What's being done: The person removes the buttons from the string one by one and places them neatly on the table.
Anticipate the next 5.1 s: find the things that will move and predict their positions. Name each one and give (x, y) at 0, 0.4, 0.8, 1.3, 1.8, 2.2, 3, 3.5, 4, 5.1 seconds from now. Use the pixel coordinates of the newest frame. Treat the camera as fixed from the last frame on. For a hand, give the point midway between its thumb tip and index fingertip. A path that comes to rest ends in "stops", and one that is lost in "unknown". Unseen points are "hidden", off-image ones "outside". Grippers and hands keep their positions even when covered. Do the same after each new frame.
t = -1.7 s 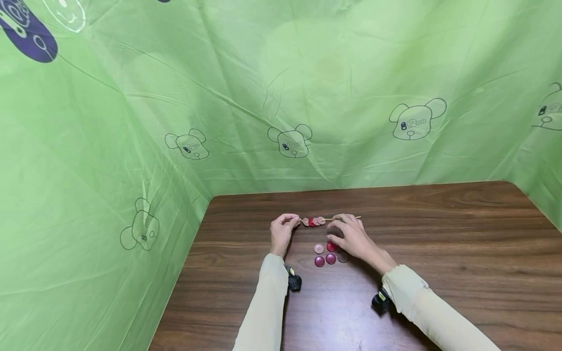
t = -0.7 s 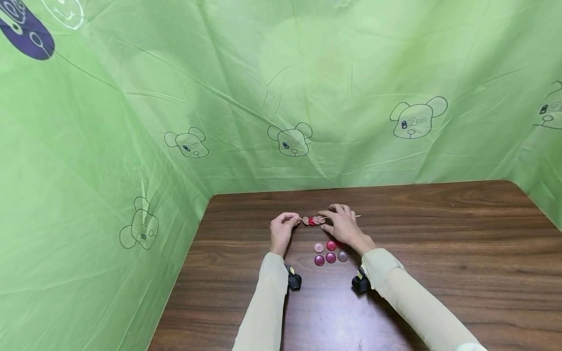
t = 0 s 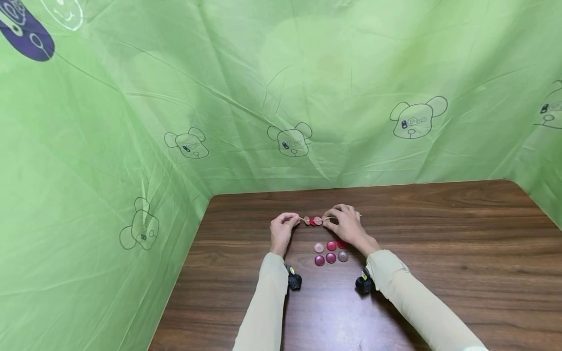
pink button: (325, 219) (329, 218) (334, 218) (341, 217) (349, 216) (354, 216) (363, 215) (367, 214) (365, 217) (352, 242)
right hand: (323, 221) (328, 221) (332, 220) (340, 220) (348, 218) (354, 218) (363, 216) (367, 215) (366, 218) (352, 242)

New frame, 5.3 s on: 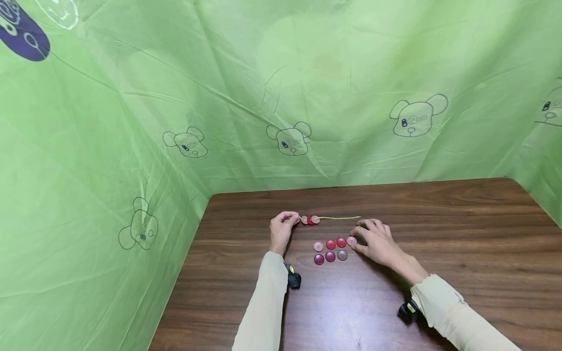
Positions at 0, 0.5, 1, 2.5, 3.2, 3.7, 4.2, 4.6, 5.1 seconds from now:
pink button: (315, 219) (315, 219) (315, 219) (324, 217) (340, 217) (354, 215) (366, 215) (372, 218) (366, 233)
right hand: (351, 241) (338, 228) (319, 220) (322, 219) (338, 218) (353, 217) (366, 218) (370, 219) (365, 234)

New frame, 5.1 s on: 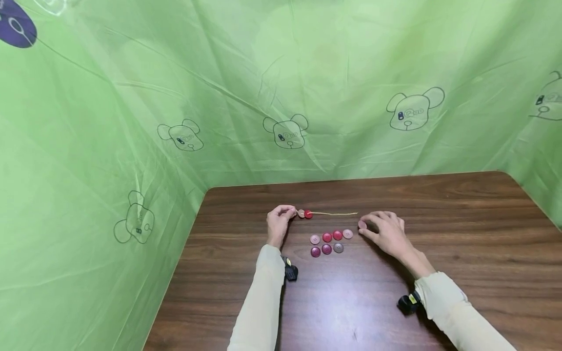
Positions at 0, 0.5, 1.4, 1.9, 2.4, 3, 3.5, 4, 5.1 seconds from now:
yellow string: (327, 214) (327, 214) (327, 214) (327, 214) (326, 214) (316, 213) (316, 213) (347, 214) (327, 212)
pink button: (362, 225) (354, 240) (348, 245) stops
right hand: (361, 227) (353, 241) (350, 245) (346, 241) (330, 230) (313, 220) (307, 215) (306, 218) (317, 213)

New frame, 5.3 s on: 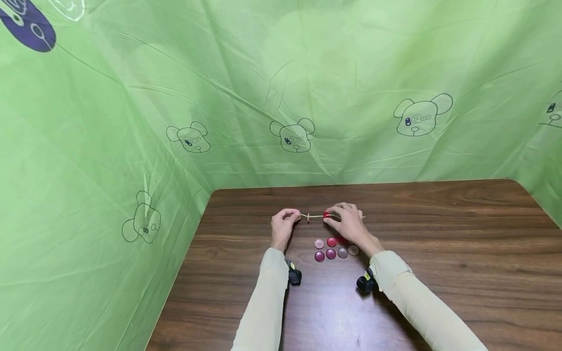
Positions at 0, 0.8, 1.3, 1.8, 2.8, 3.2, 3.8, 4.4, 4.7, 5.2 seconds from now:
red button: (327, 215) (338, 215) (347, 214) (355, 214) (368, 212) (371, 213) (375, 216) (367, 232) (363, 235) (362, 236)
right hand: (325, 217) (337, 217) (347, 217) (354, 217) (367, 215) (371, 216) (375, 218) (366, 234) (363, 237) (358, 234)

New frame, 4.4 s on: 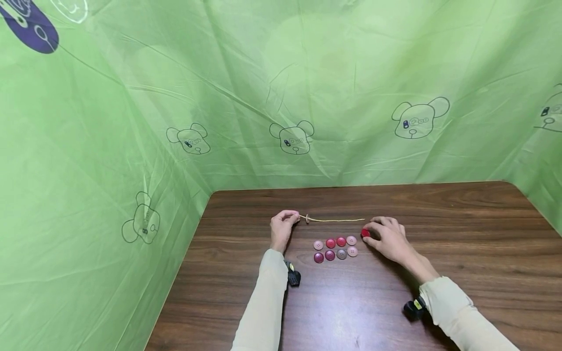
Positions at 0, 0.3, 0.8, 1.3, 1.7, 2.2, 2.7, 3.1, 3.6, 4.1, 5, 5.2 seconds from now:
yellow string: (333, 220) (333, 220) (332, 221) (331, 220) (329, 220) (346, 219) (344, 220) (321, 218) (330, 216) stops
pale pink button: (307, 219) (307, 219) (307, 219) (307, 219) (307, 219) (307, 219) (305, 219) (311, 217) (325, 215) (339, 214) (358, 213) (362, 214)
right hand: (365, 235) (362, 238) (357, 236) (338, 227) (323, 223) (307, 220) (304, 222) (310, 220) (324, 218) (339, 217) (359, 216) (362, 217)

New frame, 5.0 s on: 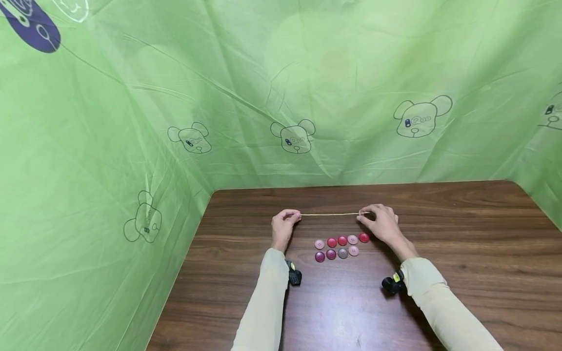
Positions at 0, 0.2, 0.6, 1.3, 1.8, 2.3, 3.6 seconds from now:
pale pink button: (360, 213) (363, 213) (368, 213) (373, 215) (373, 226) (371, 242) (368, 249)
right hand: (360, 215) (364, 216) (368, 217) (373, 218) (374, 230) (373, 245) (370, 250)

